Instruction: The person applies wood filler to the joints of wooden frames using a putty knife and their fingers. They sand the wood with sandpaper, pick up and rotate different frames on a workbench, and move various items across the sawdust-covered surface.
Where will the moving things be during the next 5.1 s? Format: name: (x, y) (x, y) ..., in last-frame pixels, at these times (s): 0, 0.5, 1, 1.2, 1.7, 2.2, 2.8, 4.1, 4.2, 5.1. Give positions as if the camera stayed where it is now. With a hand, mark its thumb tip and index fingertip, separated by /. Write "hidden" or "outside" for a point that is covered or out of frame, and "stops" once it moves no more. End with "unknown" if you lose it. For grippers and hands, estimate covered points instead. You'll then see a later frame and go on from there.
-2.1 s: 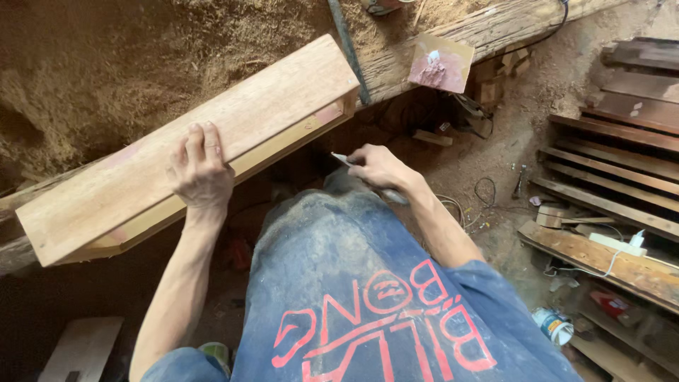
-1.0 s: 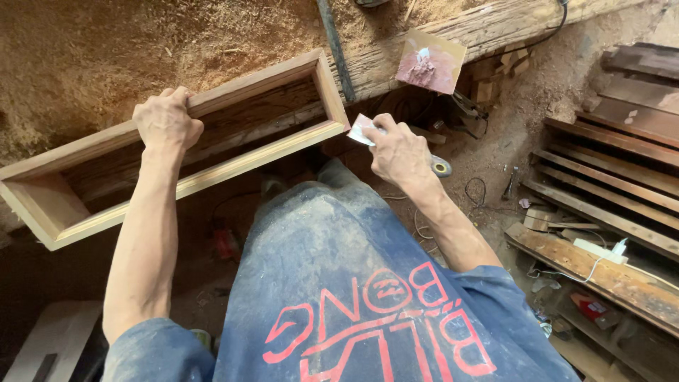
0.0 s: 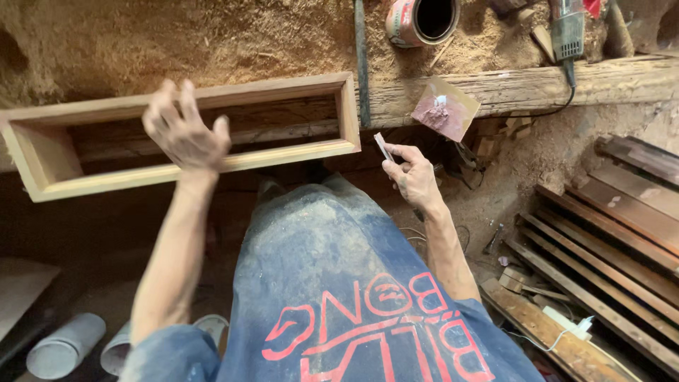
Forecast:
rectangular wooden box frame: (186, 135) (170, 126) (203, 130) (215, 128) (227, 124) (241, 118) (238, 120) (159, 134) stops
putty knife: (395, 170) (394, 168) (352, 159) (344, 141) (316, 148) (312, 135) (284, 138) (383, 137) (382, 132) (389, 112)
left hand: (209, 116)/(184, 87) (172, 107)/(167, 108) (216, 142)/(220, 135) (218, 162)/(223, 135) (214, 152)/(215, 128) (222, 151)/(222, 130) (219, 152)/(219, 127) (195, 104)/(204, 89) (197, 107)/(204, 91) (193, 101)/(200, 102)
right hand: (385, 164)/(386, 148) (381, 162)/(384, 146) (345, 163)/(352, 147) (337, 143)/(345, 127) (314, 130)/(326, 127) (346, 122)/(323, 110) (307, 113)/(290, 122) (368, 140)/(372, 118) (364, 132)/(359, 113) (359, 123)/(350, 117)

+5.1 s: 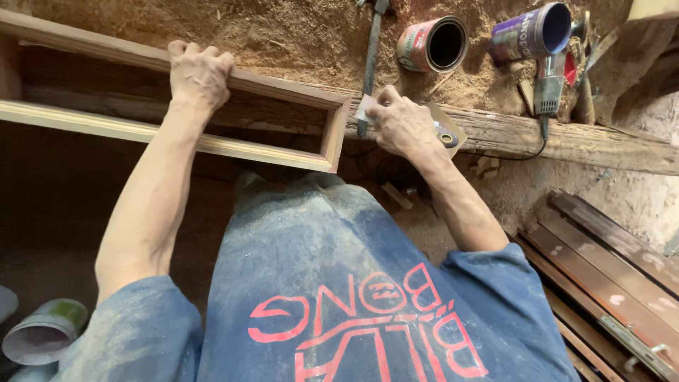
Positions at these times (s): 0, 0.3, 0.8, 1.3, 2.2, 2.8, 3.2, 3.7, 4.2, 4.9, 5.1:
rectangular wooden box frame: (164, 93) (160, 94) (187, 103) (167, 101) (216, 109) (92, 59) (163, 95) (166, 101) (164, 102) stops
putty knife: (403, 122) (393, 127) (393, 139) (384, 133) (391, 163) (393, 155) (408, 153) (364, 136) (365, 133) (385, 92) (393, 97)
left hand: (211, 68)/(216, 71) (213, 66)/(218, 70) (277, 115)/(277, 92) (215, 124)/(207, 102) (228, 126)/(228, 133) (106, 57)/outside (203, 124)/(208, 112) (199, 127)/(197, 128) (197, 129)/(195, 132) stops
right hand: (375, 125)/(368, 119) (369, 133)/(363, 123) (388, 146)/(386, 133) (371, 141)/(375, 120) (382, 159)/(388, 139) (382, 144)/(393, 127) (397, 147)/(411, 129) (354, 145)/(357, 125) (357, 142)/(356, 126) (364, 101)/(354, 89) (369, 99)/(364, 92)

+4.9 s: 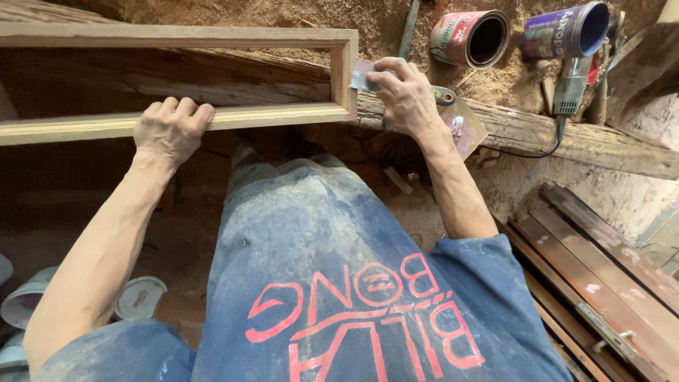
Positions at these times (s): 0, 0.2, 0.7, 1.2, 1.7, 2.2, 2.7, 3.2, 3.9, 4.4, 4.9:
rectangular wooden box frame: (164, 83) (163, 80) (167, 83) (155, 93) (166, 99) (164, 97) (159, 94) (149, 91) (155, 91) (147, 85) (154, 84)
putty knife: (401, 85) (409, 91) (393, 136) (395, 113) (385, 107) (391, 126) (398, 125) (393, 126) (394, 137) (382, 163) (372, 139)
left hand: (204, 113)/(201, 116) (206, 113)/(201, 116) (205, 110)/(201, 115) (222, 118)/(218, 122) (222, 117)/(218, 122) (222, 117)/(219, 123) (218, 116)/(218, 120) (218, 117)/(215, 122) (216, 117)/(215, 121) (216, 121)/(216, 121) (218, 112)/(217, 114)
right hand: (378, 93)/(369, 79) (384, 90)/(380, 83) (382, 144)/(378, 127) (379, 131)/(358, 110) (398, 133)/(361, 128) (351, 133)/(338, 102) (373, 129)/(344, 123) (354, 133)/(339, 127) (367, 142)/(354, 143) (363, 165)/(351, 119) (352, 137)/(347, 114)

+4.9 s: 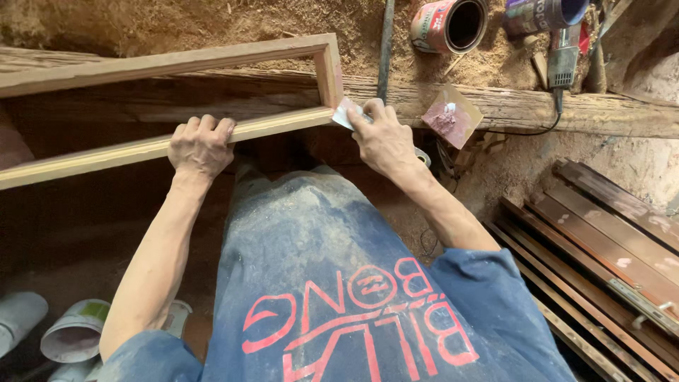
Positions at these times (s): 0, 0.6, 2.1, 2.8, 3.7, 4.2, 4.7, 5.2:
rectangular wooden box frame: (164, 108) (157, 113) (257, 108) (257, 108) (225, 112) (230, 112) (221, 123) (187, 132)
putty knife: (377, 133) (367, 98) (442, 172) (456, 180) (347, 100) (343, 78) (336, 124) (23, 149)
left hand: (226, 128)/(226, 129) (225, 130)/(225, 132) (419, 123)/(442, 100) (429, 141)/(454, 97) (238, 161)/(218, 140) (241, 164)/(229, 139) (213, 162)/(207, 147) (96, 197)/(53, 222)
right hand: (356, 134)/(348, 112) (359, 106)/(355, 84) (433, 173)/(449, 166) (454, 185)/(455, 174) (360, 84)/(355, 77) (362, 63)/(361, 56) (323, 107)/(314, 103) (39, 160)/(6, 151)

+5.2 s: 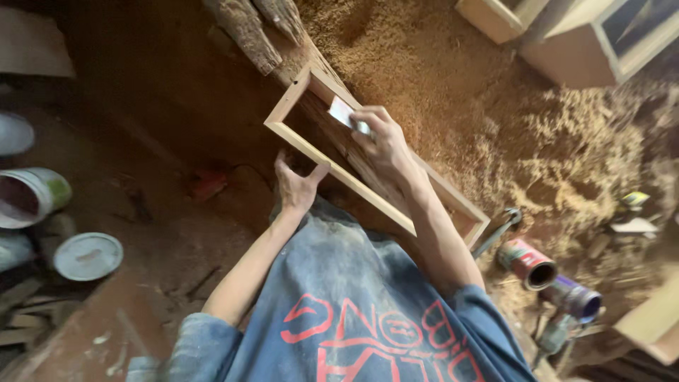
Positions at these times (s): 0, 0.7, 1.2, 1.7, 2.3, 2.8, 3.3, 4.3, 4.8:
rectangular wooden box frame: (373, 164) (370, 163) (374, 166) (376, 172) (361, 171) (321, 136) stops
putty knife: (359, 123) (343, 79) (349, 85) (346, 100) (373, 182) (493, 353) (522, 352) (537, 359) (467, 288)
left hand: (329, 162)/(281, 145) (330, 148)/(279, 132) (337, 151)/(285, 136) (338, 152)/(288, 137) (327, 175)/(306, 173) (447, 306)/(459, 291) (468, 287)/(506, 281) (487, 315)/(515, 306) (415, 233)/(394, 237)
right hand: (356, 133)/(352, 117) (328, 87)/(318, 77) (337, 89)/(327, 83) (339, 105)/(326, 95) (363, 190)/(370, 174) (484, 351)/(495, 349) (512, 346)/(515, 334) (532, 359)/(535, 352) (466, 291)/(470, 279)

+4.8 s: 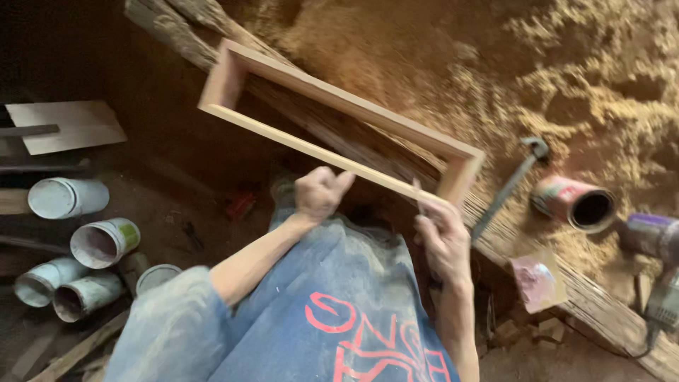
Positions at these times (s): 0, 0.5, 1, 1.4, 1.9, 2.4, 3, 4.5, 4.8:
rectangular wooden box frame: (339, 127) (297, 85) (269, 71) (267, 71) (265, 66) (268, 64) (263, 64) (254, 63) (269, 89)
putty knife: (422, 218) (203, 58) (207, 45) (208, 44) (199, 41) (206, 37) (224, 39) (207, 30) outside
left hand: (351, 176)/(332, 188) (233, 109)/(226, 98) (221, 96)/(218, 90) (223, 94)/(220, 89) (218, 94)/(217, 87) (221, 93)/(220, 86) (219, 92)/(221, 89) (212, 91)/(215, 82) (231, 110)/(230, 106)
right hand: (421, 221)/(423, 206) (199, 67)/(182, 49) (198, 57)/(186, 44) (197, 53)/(187, 43) (192, 52)/(187, 35) (197, 48)/(187, 36) (213, 50)/(202, 40) (201, 49)/(188, 52) (221, 9)/(212, 17)

